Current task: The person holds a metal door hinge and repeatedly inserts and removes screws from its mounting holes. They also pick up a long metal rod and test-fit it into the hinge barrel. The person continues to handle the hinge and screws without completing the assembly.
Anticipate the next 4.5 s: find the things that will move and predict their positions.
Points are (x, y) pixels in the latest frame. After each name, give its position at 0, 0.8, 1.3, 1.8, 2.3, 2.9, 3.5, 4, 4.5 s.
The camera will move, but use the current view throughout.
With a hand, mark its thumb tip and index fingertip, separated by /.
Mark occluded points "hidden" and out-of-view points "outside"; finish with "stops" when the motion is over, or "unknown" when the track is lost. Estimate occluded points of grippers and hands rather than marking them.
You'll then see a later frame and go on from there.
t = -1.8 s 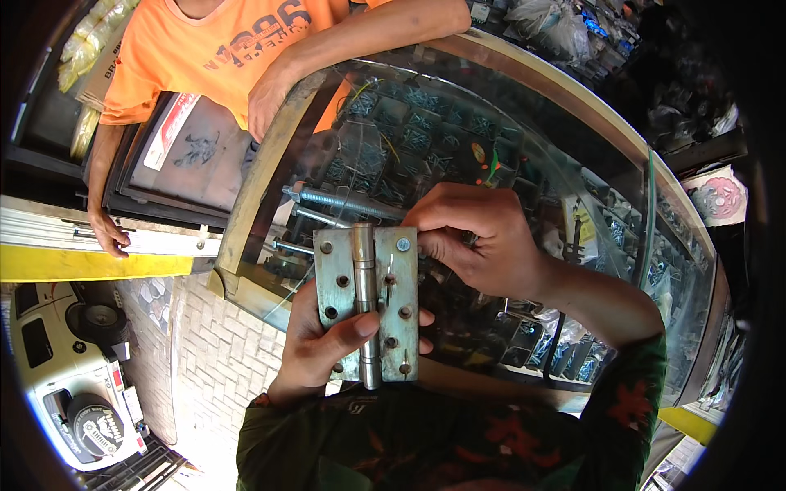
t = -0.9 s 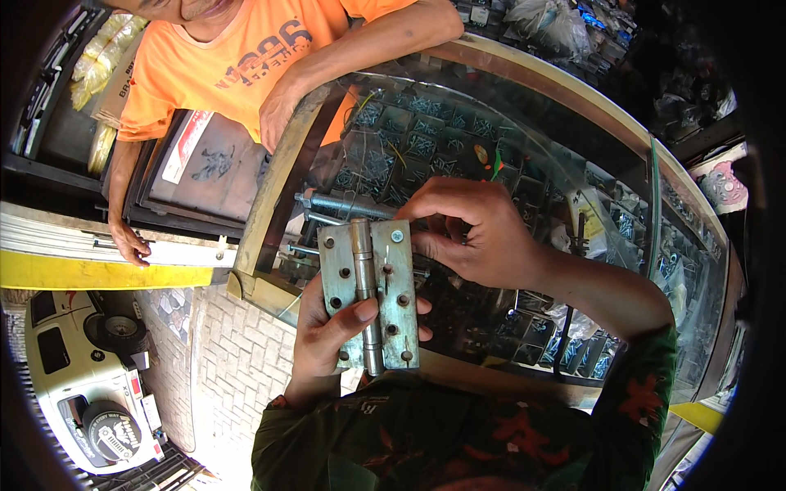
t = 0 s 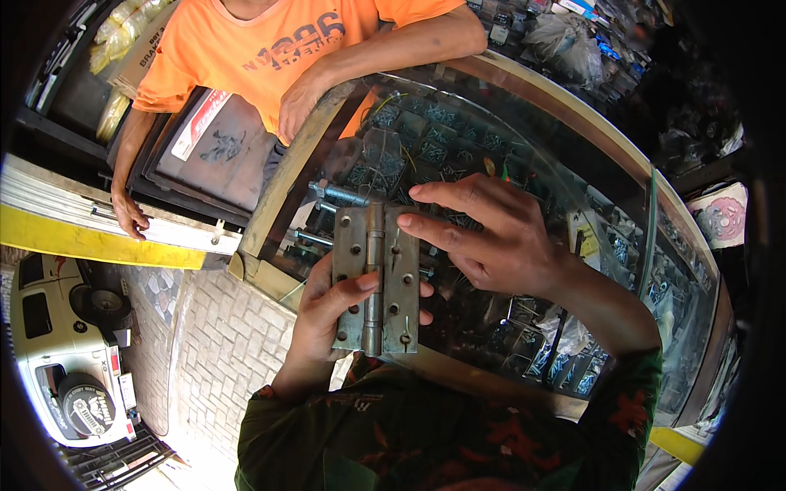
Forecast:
metal door hinge: (375, 279) (369, 271) (324, 257) (330, 260) (340, 265) (346, 262) (345, 266) stops
silver screw: (405, 218) (401, 210) (359, 201) (366, 204) (375, 209) stops
left hand: (367, 279)/(395, 242) (354, 267)/(393, 236) (294, 248)/(342, 223) (300, 254)/(350, 230) (311, 262)/(360, 235) (318, 259)/(365, 230) (318, 264)/(366, 230) (316, 265)/(366, 229) (313, 270)/(363, 234)
right hand: (445, 234)/(407, 220) (470, 189)/(444, 164) (455, 192)/(436, 180) (452, 196)/(433, 187) (450, 204)/(433, 195) (459, 192)/(439, 180) (458, 194)/(439, 183) (451, 199)/(440, 186) (459, 185)/(446, 177)

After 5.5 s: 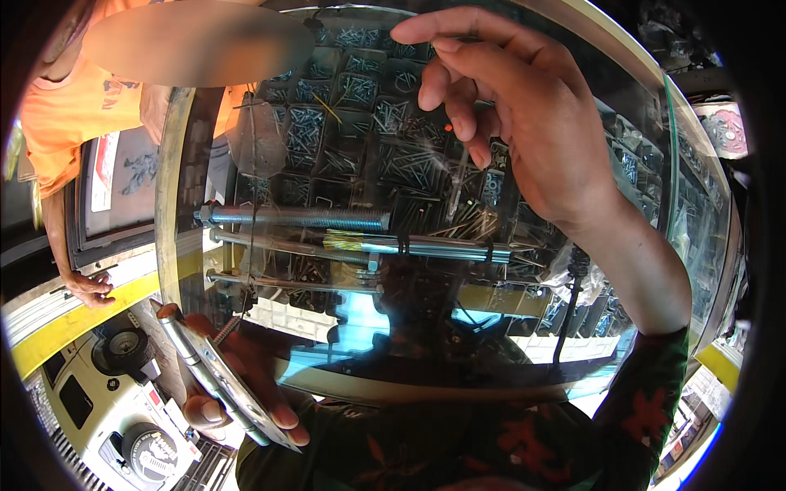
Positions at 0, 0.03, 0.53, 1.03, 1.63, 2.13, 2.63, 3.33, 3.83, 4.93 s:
metal door hinge: (226, 381) (226, 380) (226, 376) (225, 377) (225, 371) (228, 372) (232, 369) (233, 371) (254, 350) (258, 342)
silver screw: (225, 333) (225, 333) (224, 326) (220, 326) (226, 317) (229, 317) (232, 315) (230, 323) (274, 298) (278, 277)
left hand: (208, 403)/(204, 322) (207, 403)/(204, 323) (210, 404)/(189, 311) (209, 406)/(194, 313) (208, 402)/(193, 290) (214, 399)/(217, 308) (216, 394)/(214, 288) (219, 397)/(238, 311) (243, 380)/(244, 272) (245, 375)/(283, 284)
right hand: (448, 40)/(409, 42) (447, 41)/(408, 44) (495, 117)/(448, 131) (519, 154)/(479, 159) (520, 155)/(489, 166) (507, 166)/(491, 165) (514, 162)/(496, 169) (512, 159)/(488, 161) (463, 56)/(416, 21) (391, 56)/(368, 46)

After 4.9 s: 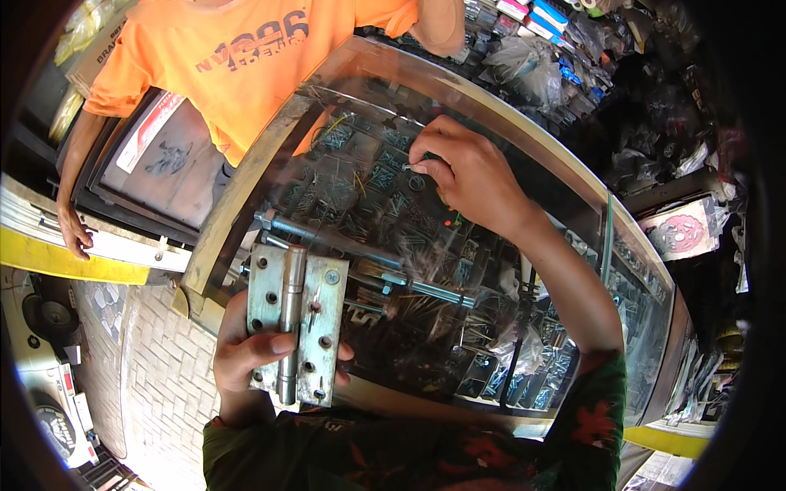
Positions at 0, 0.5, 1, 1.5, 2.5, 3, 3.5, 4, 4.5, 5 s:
metal door hinge: (293, 324) (302, 307) (307, 306) (311, 298) (313, 297) (276, 278) (277, 300) (256, 298) (262, 302) (289, 285)
silver screw: (332, 277) (336, 244) (343, 245) (344, 237) (344, 231) (301, 208) (303, 235) (289, 244) (294, 246) (319, 220)
silver screw: (409, 167) (436, 210) (382, 202) (345, 294) (353, 293) (313, 296) (303, 307) (282, 305) (304, 315) hidden
left hand: (282, 343)/(321, 289) (298, 316)/(330, 261) (307, 318)/(334, 255) (297, 295)/(333, 256) (297, 281)/(320, 251) (260, 268)/(289, 244) (256, 305)/(286, 260) (265, 271)/(262, 262) (267, 294)/(260, 274) (268, 256)/(298, 245)
right hand: (426, 166)/(417, 155) (440, 207)/(419, 190) (373, 221)/(369, 201) (351, 289)/(335, 276) (363, 306)/(347, 285) (342, 303)/(341, 292) (331, 269)/(309, 238) (349, 297)/(323, 287) (339, 326)/(324, 309) (353, 306)/(353, 291)

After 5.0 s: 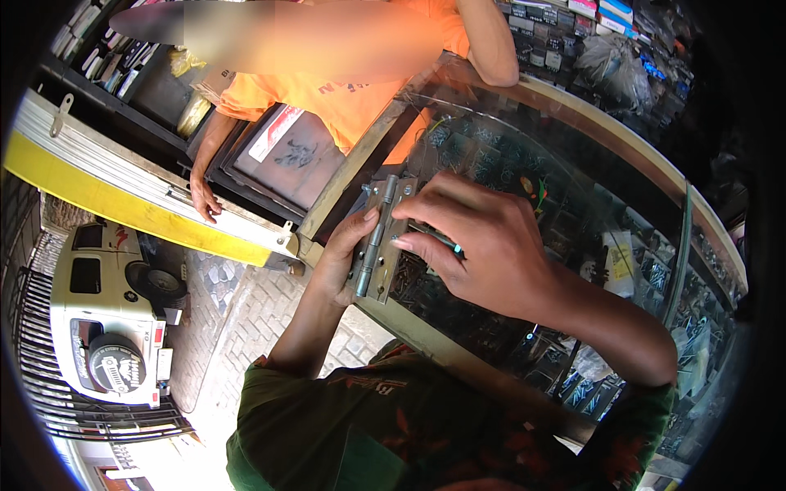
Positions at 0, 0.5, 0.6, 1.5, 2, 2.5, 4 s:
metal door hinge: (379, 237) (397, 237) (397, 235) (400, 232) (369, 239) (363, 241) (447, 363)
left hand: (364, 209)/(392, 209) (389, 217)/(405, 203) (388, 217)/(403, 198) (391, 217)/(404, 198) (366, 227)/(371, 202) (355, 226)/(364, 212) (458, 359)/(419, 300)
right hand: (414, 237)/(413, 223) (431, 244)/(426, 228) (432, 244)/(424, 227) (440, 248)/(424, 229) (433, 259)/(436, 237) (670, 294)/(672, 284) (678, 265)/(685, 241)

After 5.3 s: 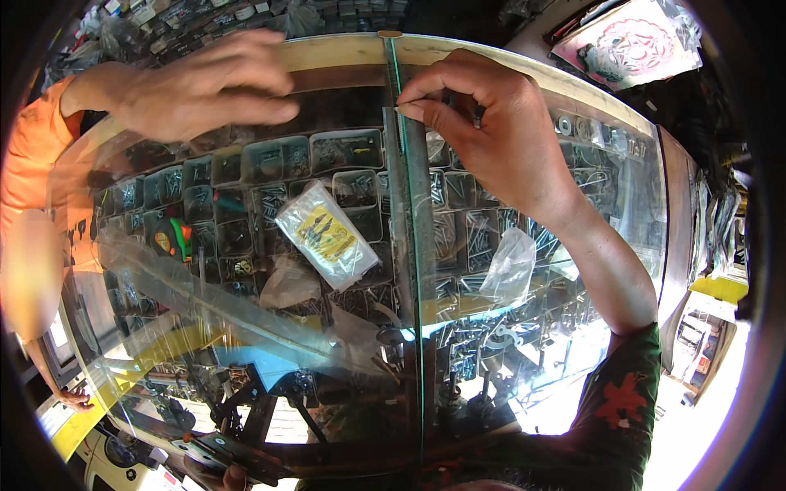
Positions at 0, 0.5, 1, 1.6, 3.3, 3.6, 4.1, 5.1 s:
metal door hinge: (226, 457) (232, 459) (233, 460) (231, 459) (231, 462) (230, 461) (229, 463) (214, 446)
left hand: (230, 454)/(200, 421) (239, 462)/(226, 439) (240, 465)/(223, 439) (238, 463)/(220, 439) (241, 466)/(220, 440) (241, 463)/(227, 441) (236, 468)/(189, 429) (206, 454)/(167, 417)
right hand: (415, 109)/(410, 98) (424, 104)/(410, 98) (421, 107)/(409, 97) (420, 102)/(406, 97) (421, 112)/(408, 104) (422, 107)/(412, 96) (424, 106)/(413, 99) (414, 85)/(409, 78)

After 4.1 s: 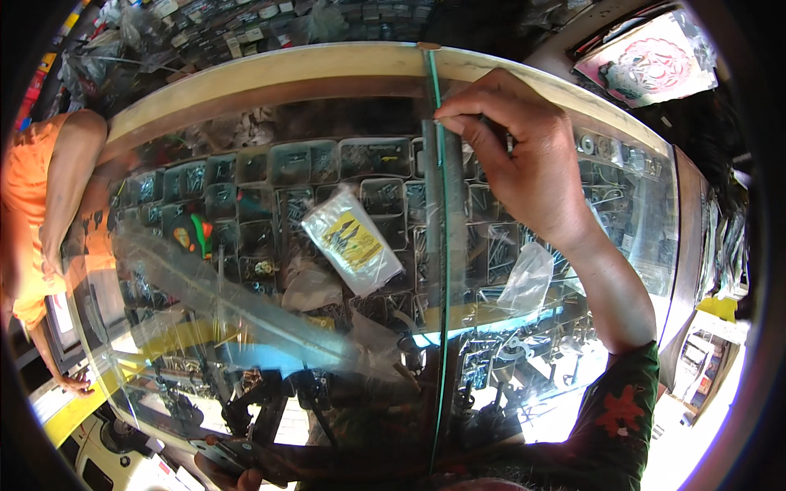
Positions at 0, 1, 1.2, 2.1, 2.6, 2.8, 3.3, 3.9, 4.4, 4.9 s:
metal door hinge: (233, 460) (221, 443) (204, 425) (175, 421) (137, 412) (130, 414) (141, 430) (126, 435) (125, 440) (132, 446)
silver screw: hidden hidden hidden hidden hidden hidden (131, 402) (120, 415) (118, 423) (130, 435)
silver screw: hidden hidden hidden hidden (333, 253) (209, 360) (155, 325) (142, 316) (153, 317) (153, 326)
left hand: (241, 466)/(195, 425) (213, 451)/(175, 412) (191, 434)/(157, 402) (160, 432)/(153, 404) (124, 419)/(116, 385) (117, 418)/(114, 384) (131, 433)/(118, 386) (127, 447)/(120, 417) (128, 453)/(120, 429) (136, 454)/(128, 435)
right hand: (458, 120)/(449, 113) (451, 99)/(445, 92) (450, 97)/(440, 85) (462, 104)/(464, 102) (346, 251)/(345, 233) (216, 365)/(210, 357) (167, 326)/(149, 322) (163, 330)/(137, 318) (171, 330)/(147, 316) (166, 336)/(148, 319)

